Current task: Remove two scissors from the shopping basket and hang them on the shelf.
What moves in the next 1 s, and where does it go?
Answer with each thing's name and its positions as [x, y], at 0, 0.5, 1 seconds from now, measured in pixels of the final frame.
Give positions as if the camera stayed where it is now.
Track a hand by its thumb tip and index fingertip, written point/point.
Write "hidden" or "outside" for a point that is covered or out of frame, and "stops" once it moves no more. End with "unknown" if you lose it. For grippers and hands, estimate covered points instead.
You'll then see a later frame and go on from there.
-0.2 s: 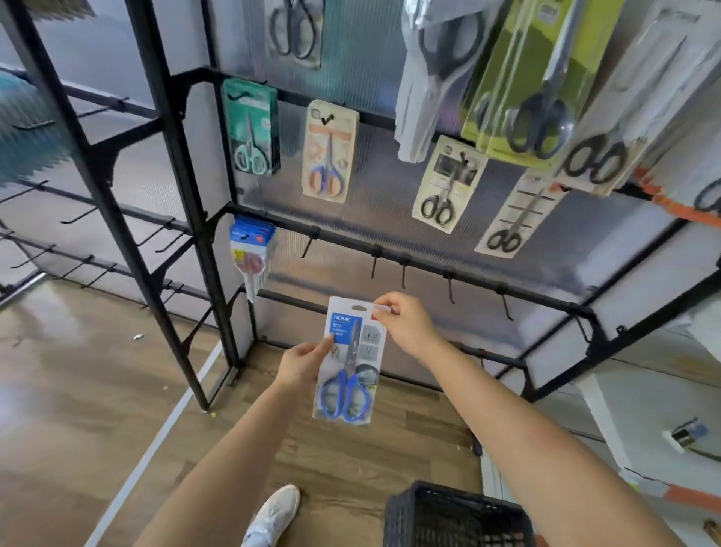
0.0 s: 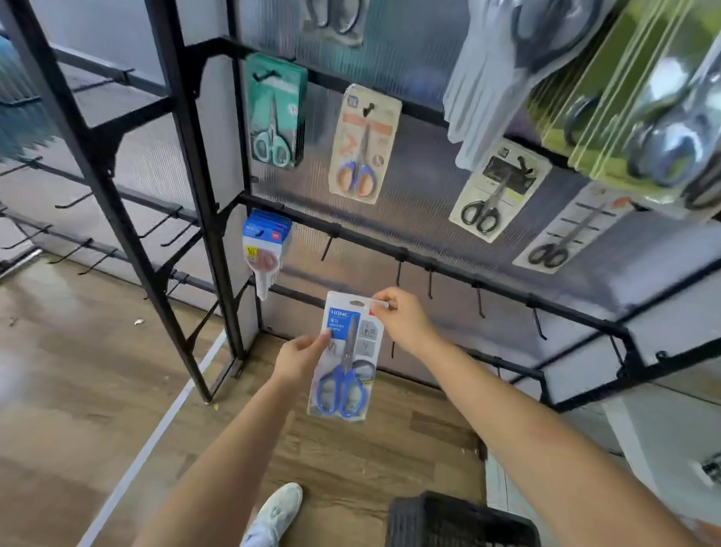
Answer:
packaged blue-handled scissors: [347, 356] [311, 303] [314, 288]
left hand: [332, 333]/[332, 349] [304, 288]/[301, 304] [307, 280]/[307, 291]
right hand: [373, 301]/[369, 303] [334, 269]/[332, 267] [331, 264]/[330, 263]

